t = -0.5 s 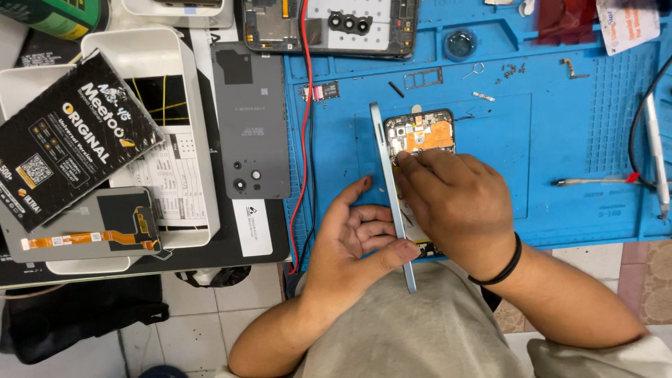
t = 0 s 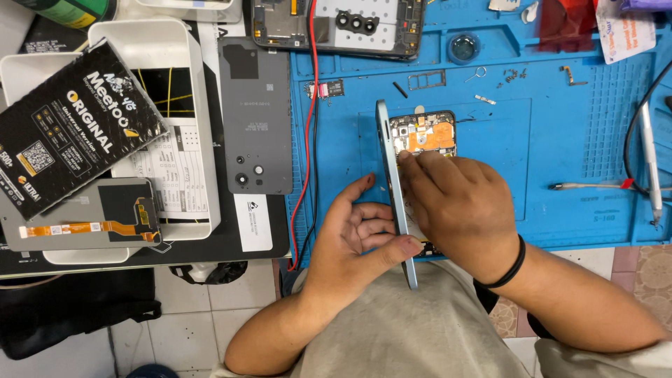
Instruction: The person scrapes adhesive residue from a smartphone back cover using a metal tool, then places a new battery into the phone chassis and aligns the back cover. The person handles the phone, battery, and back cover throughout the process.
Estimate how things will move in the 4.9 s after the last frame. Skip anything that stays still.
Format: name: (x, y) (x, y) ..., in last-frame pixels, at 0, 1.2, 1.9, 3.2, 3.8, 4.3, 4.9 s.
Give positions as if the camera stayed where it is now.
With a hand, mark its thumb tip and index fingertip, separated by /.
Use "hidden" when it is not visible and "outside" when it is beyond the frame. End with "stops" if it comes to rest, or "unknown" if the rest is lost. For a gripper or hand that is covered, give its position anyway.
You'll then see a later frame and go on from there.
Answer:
phone screen with light blue frame: (396, 195) (386, 195) (387, 198) (419, 216) (418, 227) (421, 222) (429, 227)
open phone chassis with battery: (425, 176) (431, 188) (436, 188) (434, 216) (434, 225) (429, 223) hidden
left hand: (411, 248)/(372, 175) (399, 240)/(363, 176) (398, 246)/(367, 180) (441, 290)/(413, 185) (444, 301)/(409, 184) (438, 294)/(411, 186) (411, 265)/(426, 229)
right hand: (410, 181)/(402, 154) (453, 219)/(489, 157) (455, 221)/(468, 177) (437, 255)/(438, 200) (441, 254)/(433, 206) (437, 261)/(431, 209) (500, 234)/(533, 168)

